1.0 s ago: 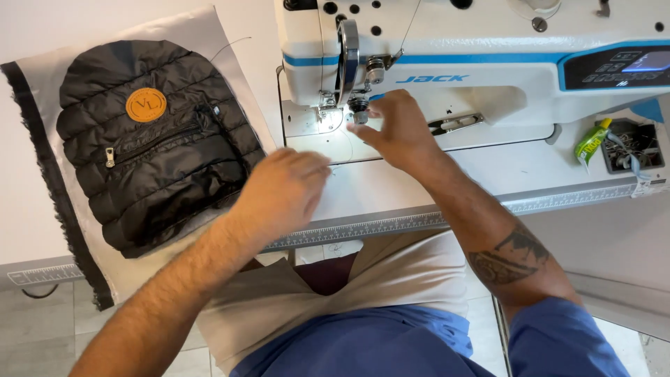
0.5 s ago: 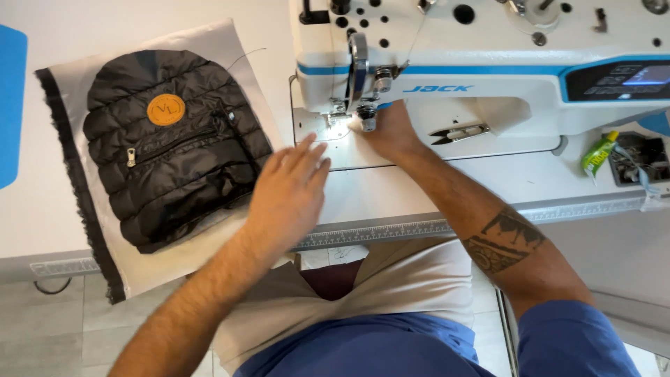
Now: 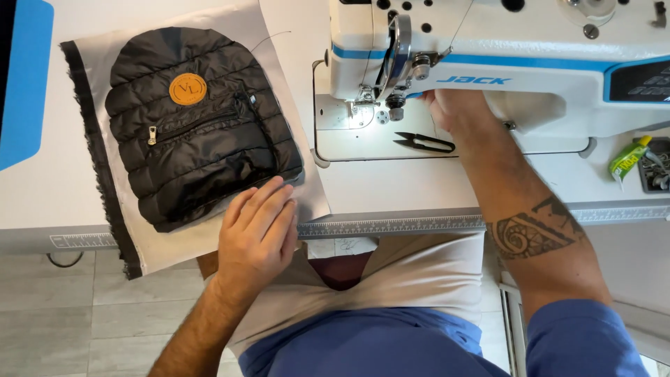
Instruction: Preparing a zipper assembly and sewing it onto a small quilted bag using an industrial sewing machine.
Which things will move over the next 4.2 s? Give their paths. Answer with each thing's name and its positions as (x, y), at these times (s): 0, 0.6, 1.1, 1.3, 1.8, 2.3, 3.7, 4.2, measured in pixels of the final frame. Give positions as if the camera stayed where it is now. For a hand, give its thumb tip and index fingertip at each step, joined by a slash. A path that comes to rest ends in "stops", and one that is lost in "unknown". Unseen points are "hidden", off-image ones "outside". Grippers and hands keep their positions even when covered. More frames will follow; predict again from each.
black quilted bag panel on white lining: (197, 131) (210, 132) (214, 133) (223, 136) (259, 141) (273, 140) (276, 141) (291, 122)
black thread snips: (426, 142) (426, 127) (438, 124) stops
left hand: (295, 211)/(295, 201) (208, 78)/(216, 55) (242, 89)/(252, 51) (252, 92)/(261, 52) (289, 102)/(310, 67) (300, 98)/(325, 66) (318, 104)/(333, 75) (338, 91)/(355, 65)
right hand: (428, 72)/(421, 73) (437, 131)/(429, 121) (312, 212)/(302, 170) (322, 214)/(309, 175) (352, 233)/(348, 188) (360, 202)/(355, 160) (354, 199)/(350, 155) (358, 190)/(362, 147)

